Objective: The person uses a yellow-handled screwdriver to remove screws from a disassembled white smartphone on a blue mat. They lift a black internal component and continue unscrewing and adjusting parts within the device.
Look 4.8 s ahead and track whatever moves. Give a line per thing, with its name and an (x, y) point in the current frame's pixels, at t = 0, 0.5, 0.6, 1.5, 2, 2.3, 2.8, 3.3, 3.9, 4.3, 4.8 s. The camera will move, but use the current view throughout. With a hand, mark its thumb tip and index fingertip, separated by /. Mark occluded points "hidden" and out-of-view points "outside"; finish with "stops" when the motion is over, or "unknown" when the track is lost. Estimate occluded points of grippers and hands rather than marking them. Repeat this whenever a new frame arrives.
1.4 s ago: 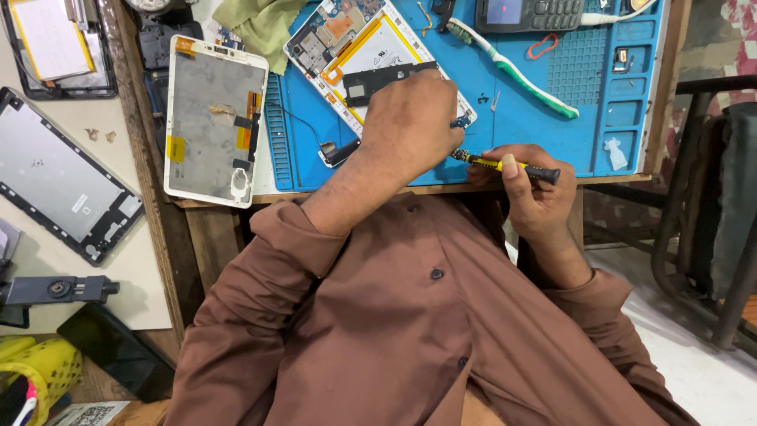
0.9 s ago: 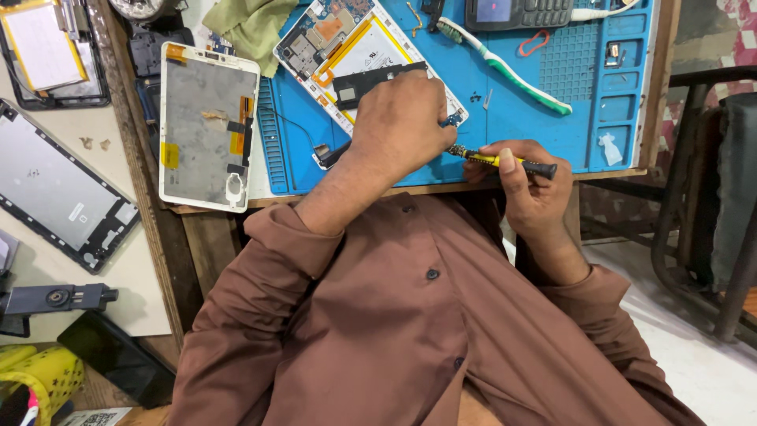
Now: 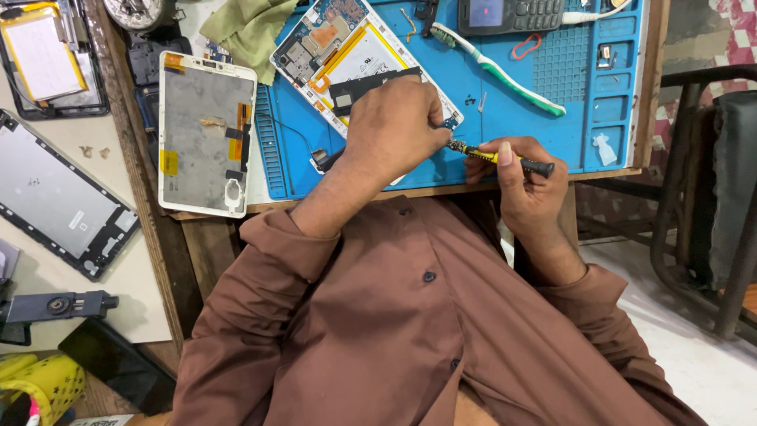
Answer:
yellow-handled screwdriver: (493, 157) (495, 157) (496, 156) (514, 144) (546, 157) (529, 139) (536, 119) (538, 119) (517, 121) (521, 124) (523, 121)
small blue circuit board: (448, 123) (422, 129) (416, 130) (361, 141) (279, 129) (195, 141) (198, 155) (200, 147) stops
left hand: (440, 133)/(429, 125) (444, 127)/(433, 125) (446, 127)/(433, 125) (356, 129)/(348, 116) (262, 122)/(250, 102) (175, 133)/(162, 112) (186, 143)/(170, 121) (133, 132)/(113, 128) (119, 122)/(104, 116) (132, 110)/(124, 112) (126, 102)/(120, 106)
right hand: (505, 147)/(486, 149) (504, 147)/(485, 149) (505, 147)/(486, 147) (531, 131)/(506, 140) (574, 155)/(541, 162) (563, 148)/(530, 145) (568, 125)/(536, 130) (573, 122)/(538, 128) (548, 109)/(519, 128) (557, 114)/(524, 120) (554, 110)/(518, 116)

